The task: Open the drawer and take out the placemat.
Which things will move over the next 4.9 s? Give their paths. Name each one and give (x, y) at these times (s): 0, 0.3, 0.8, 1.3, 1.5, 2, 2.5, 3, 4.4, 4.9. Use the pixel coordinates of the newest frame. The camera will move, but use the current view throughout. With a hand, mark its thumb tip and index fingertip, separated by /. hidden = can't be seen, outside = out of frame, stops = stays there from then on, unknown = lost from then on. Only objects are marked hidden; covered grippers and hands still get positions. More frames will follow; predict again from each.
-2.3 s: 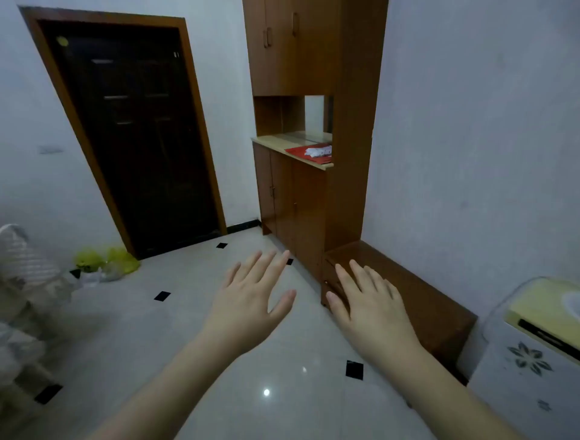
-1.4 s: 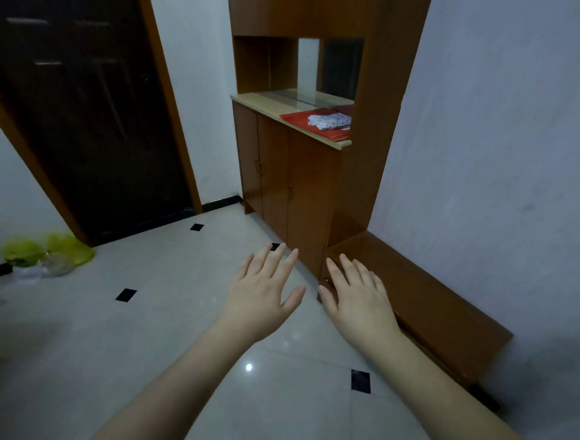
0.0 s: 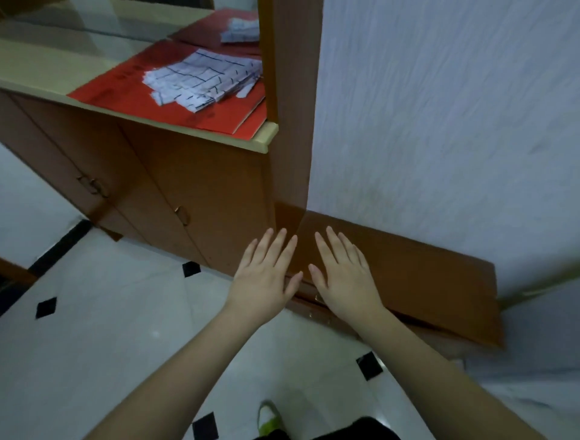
wooden drawer with white interior: (306, 287) (306, 287) (306, 287) (306, 287) (306, 287) (326, 292) (324, 304) (319, 315) (318, 323) (318, 323)
green placemat with pink and yellow flowers: hidden hidden hidden hidden hidden hidden (322, 305) (322, 305) (318, 316) (318, 319)
left hand: (299, 270)/(292, 237) (313, 260)/(315, 235) (324, 283)/(322, 265) (314, 298)/(314, 286) (308, 305)/(308, 291) (305, 309)/(310, 293) (297, 323)/(301, 309) (294, 336)/(295, 335) (294, 339)/(294, 339) unknown
right hand: (311, 263)/(318, 231) (332, 269)/(344, 243) (340, 279)/(346, 265) (319, 308)/(326, 301) (318, 312)/(326, 305) (318, 312)/(327, 299) (311, 339)/(321, 324) (302, 364)/(313, 347) (340, 351)/(350, 348) (342, 343)/(345, 348)

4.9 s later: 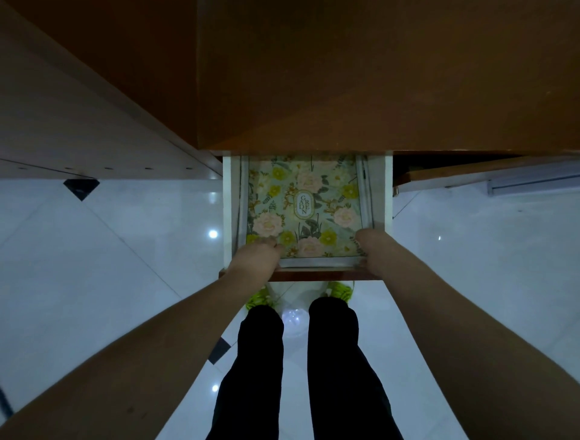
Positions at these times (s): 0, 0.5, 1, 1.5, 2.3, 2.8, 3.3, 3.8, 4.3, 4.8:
green placemat with pink and yellow flowers: (304, 205) (303, 205) (303, 204) (305, 199) (303, 202) (304, 202) (304, 204) (304, 198) (304, 191) (303, 191)
stack of white leafy floral placemats: hidden hidden (349, 241) (349, 241) (349, 241) (337, 243) (338, 248) (345, 240) (336, 228) (336, 222)
right hand: (356, 237)/(359, 236) (374, 239)/(368, 243) (383, 230)/(368, 220) (365, 255)/(357, 262) (346, 264)/(353, 253) (348, 255)/(354, 249) (361, 262)/(364, 246) (351, 267)/(347, 276) (333, 245)/(332, 242) (341, 257)/(344, 242)

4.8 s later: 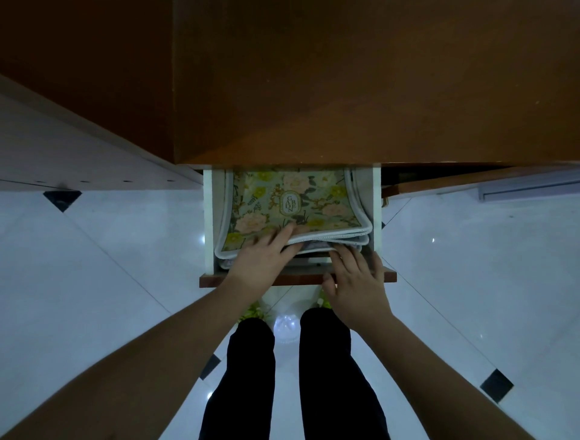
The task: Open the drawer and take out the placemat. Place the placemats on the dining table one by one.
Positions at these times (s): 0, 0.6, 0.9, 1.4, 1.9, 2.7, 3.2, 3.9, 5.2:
green placemat with pink and yellow flowers: (290, 203) (291, 211) (292, 232) (290, 259) (290, 301) (286, 393) hidden hidden hidden
stack of white leafy floral placemats: (317, 247) (316, 257) (329, 293) hidden hidden hidden hidden hidden hidden
left hand: (261, 271)/(291, 245) (262, 278)/(293, 257) (264, 282)/(312, 266) (277, 330)/(299, 303) (200, 292)/(220, 311) outside/(61, 382) unknown
right hand: (329, 274)/(333, 257) (377, 239)/(345, 238) (380, 215)/(344, 243) (346, 289)/(342, 283) (352, 347)/(343, 324) outside/(489, 412) unknown

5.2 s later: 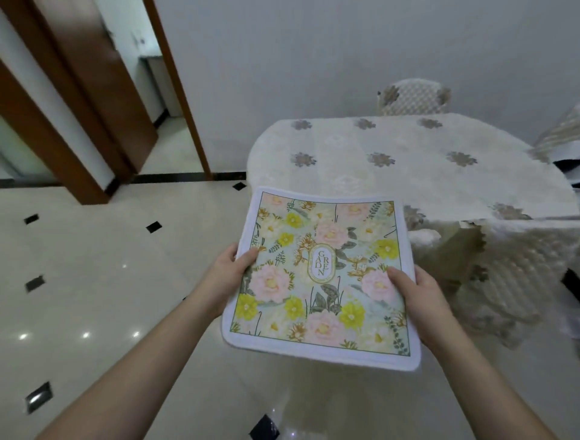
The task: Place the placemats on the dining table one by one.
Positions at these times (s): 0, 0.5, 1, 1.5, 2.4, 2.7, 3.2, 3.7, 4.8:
green placemat with pink and yellow flowers: (321, 265) (200, 241) (131, 211) (172, 169) (192, 124) (219, 121) (268, 125) (281, 139) (276, 150)
left hand: (256, 249)/(259, 248) (135, 244)/(139, 245) (74, 213)/(81, 216) (130, 169)/(134, 169) (164, 116)/(168, 120) (200, 110)/(203, 112) (260, 110)/(263, 112) (285, 125)/(287, 130) (273, 139)/(284, 136)
right hand: (389, 268)/(384, 268) (253, 224)/(253, 224) (175, 195)/(180, 193) (209, 160)/(211, 156) (214, 120)/(221, 123) (238, 121)/(246, 125) (280, 130)/(288, 134) (282, 145)/(287, 152) (269, 159)/(280, 169)

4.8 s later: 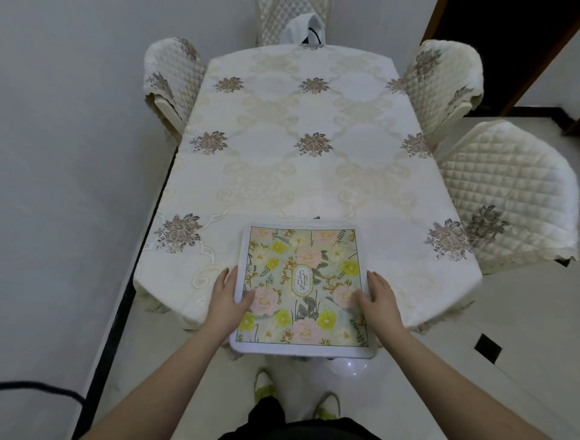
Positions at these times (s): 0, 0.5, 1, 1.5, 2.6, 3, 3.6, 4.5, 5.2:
green placemat with pink and yellow flowers: (303, 282) (302, 281) (311, 285) (329, 272) (453, 334) outside outside outside outside
left hand: (253, 291)/(238, 266) (256, 282)/(243, 258) (257, 286)/(248, 261) (257, 279)/(247, 248) (368, 294)/(373, 255) (549, 353)/(558, 310) outside outside outside
right hand: (355, 290)/(361, 275) (358, 287)/(367, 265) (368, 281)/(376, 257) (402, 276)/(413, 248) (559, 410)/outside outside outside outside outside

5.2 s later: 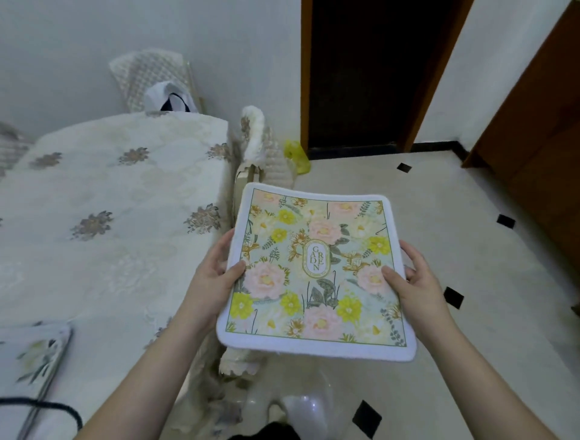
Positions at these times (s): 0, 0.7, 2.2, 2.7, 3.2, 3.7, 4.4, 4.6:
green placemat with pink and yellow flowers: (316, 259) (193, 223) (154, 275) stops
left hand: (244, 263)/(237, 231) (136, 259)/(115, 242) (145, 321)/(134, 330) (139, 321)/(114, 341) (113, 282)/(96, 286) (115, 282)/(93, 289) (112, 296)/(80, 312) (111, 305)/(78, 321)
right hand: (384, 268)/(396, 241) (243, 197)/(238, 176) (167, 229)/(158, 230) (165, 224)/(155, 225) (114, 278)/(96, 279) (117, 279)/(98, 276) (129, 254)/(113, 243) (129, 252)/(116, 238)

